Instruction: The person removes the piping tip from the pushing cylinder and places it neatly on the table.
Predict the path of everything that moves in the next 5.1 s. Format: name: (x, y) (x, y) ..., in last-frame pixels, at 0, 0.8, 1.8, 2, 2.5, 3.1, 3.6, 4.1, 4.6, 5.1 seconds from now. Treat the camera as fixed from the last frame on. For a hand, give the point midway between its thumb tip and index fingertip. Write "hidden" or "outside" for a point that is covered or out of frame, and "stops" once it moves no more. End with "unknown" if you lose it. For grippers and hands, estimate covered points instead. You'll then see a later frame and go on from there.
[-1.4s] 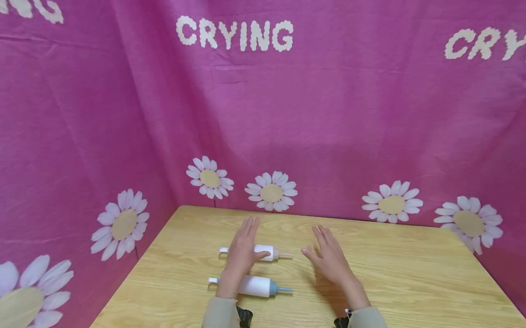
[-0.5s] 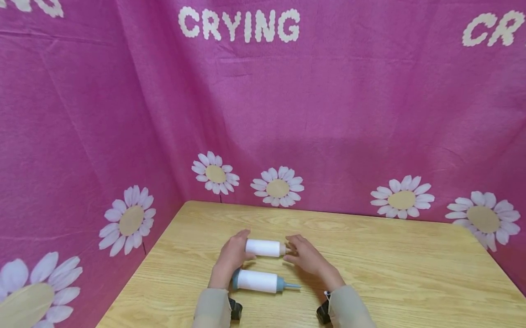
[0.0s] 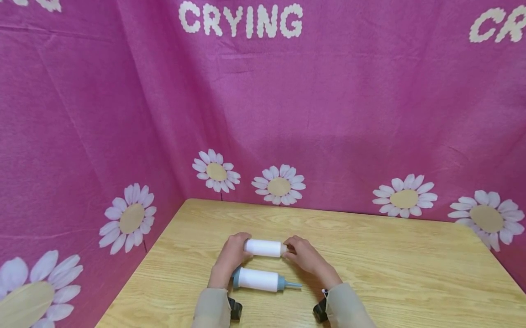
white piping cylinder with pink plunger: (263, 248) (266, 245) (284, 245) (291, 245) (307, 246) (317, 248) stops
pink screw ring: (284, 250) (288, 247) (308, 248) (315, 248) (330, 250) (340, 252) stops
thin pink piping tip: (291, 251) (299, 248) (318, 249) (326, 250) (342, 253) (352, 254) stops
left hand: (256, 243) (258, 240) (276, 240) (282, 240) (295, 241) (305, 243) stops
right hand: (286, 247) (288, 243) (308, 244) (315, 245) (330, 246) (340, 247) (345, 241) (340, 248) stops

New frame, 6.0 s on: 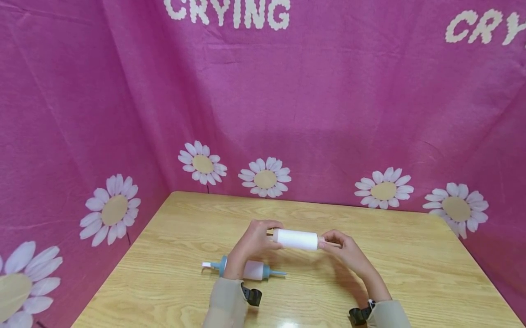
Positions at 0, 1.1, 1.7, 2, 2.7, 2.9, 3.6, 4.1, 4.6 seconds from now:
white piping cylinder with pink plunger: (298, 240) (297, 240) (296, 240) (295, 240) (294, 239) (294, 240) (292, 239) (291, 245) (288, 249)
left hand: (287, 236) (287, 236) (285, 237) (285, 237) (284, 237) (284, 237) (282, 236) (281, 240) (280, 245)

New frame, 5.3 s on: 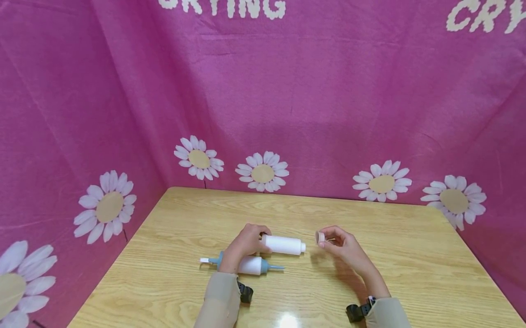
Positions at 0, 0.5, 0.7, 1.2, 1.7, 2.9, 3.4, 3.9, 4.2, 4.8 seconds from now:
pink screw ring: (321, 238) (321, 238) (321, 238) (318, 238) (311, 239) (301, 242) stops
thin pink piping tip: (330, 240) (331, 239) (331, 239) (328, 240) (321, 241) (311, 245) stops
left hand: (275, 241) (276, 239) (277, 237) (285, 227) (299, 234) (302, 239) stops
right hand: (320, 235) (320, 235) (320, 235) (319, 235) (311, 236) (315, 236) (312, 246) (313, 245) (311, 245) (310, 240)

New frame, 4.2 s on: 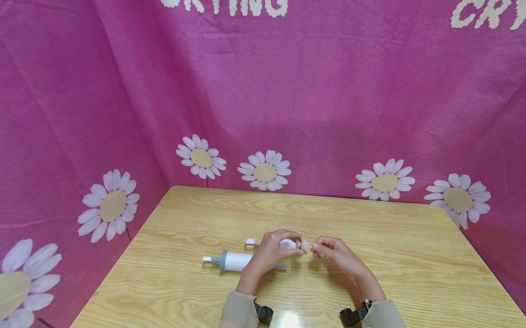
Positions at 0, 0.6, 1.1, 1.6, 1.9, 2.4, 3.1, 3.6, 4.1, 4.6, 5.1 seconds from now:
pink screw ring: (303, 243) (305, 244) (305, 241) (308, 238) (310, 238) (320, 238) (341, 240) (356, 242) (369, 245) stops
thin pink piping tip: (311, 246) (310, 245) (299, 240) (295, 238) (294, 238) (299, 238) (312, 239) (321, 239) (327, 241) (331, 242) (331, 243)
left hand: (304, 240) (304, 240) (302, 235) (297, 235) (295, 234) (300, 234) (313, 236) (321, 237) (327, 238) (330, 238) (331, 240)
right hand: (313, 244) (312, 239) (305, 237) (309, 235) (310, 234) (320, 234) (340, 237) (355, 238) (368, 242) stops

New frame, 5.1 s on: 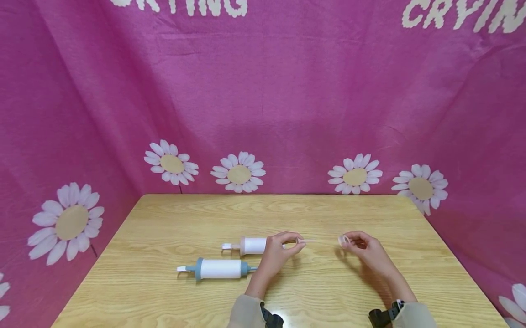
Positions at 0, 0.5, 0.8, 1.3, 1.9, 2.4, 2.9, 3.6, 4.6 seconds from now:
thin pink piping tip: (306, 241) (307, 241) (308, 244) (310, 246) (314, 247) stops
left hand: (306, 237) (308, 240) (308, 242) (312, 245) stops
right hand: (342, 236) (342, 243) stops

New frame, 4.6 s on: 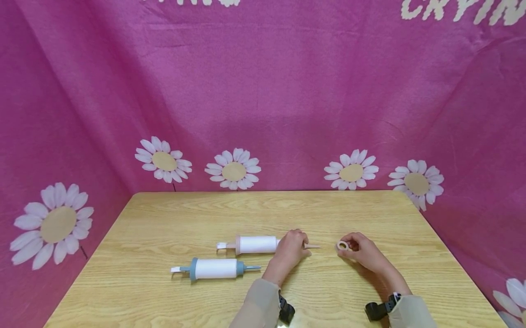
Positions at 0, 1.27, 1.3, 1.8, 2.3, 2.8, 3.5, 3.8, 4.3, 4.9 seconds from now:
white piping cylinder with blue ends: (216, 268) (216, 268) (216, 268) (216, 268) (216, 268) (216, 268) (215, 269) (218, 265) (229, 265) (253, 262)
left hand: (310, 245) (288, 235) (287, 236) (256, 241) (223, 250) (208, 261) (206, 264) (208, 260) (218, 260) (239, 256)
right hand: (339, 243) (320, 229) (318, 229) (287, 235) (256, 247) (240, 263) (243, 264) (247, 260) (259, 258) (282, 256)

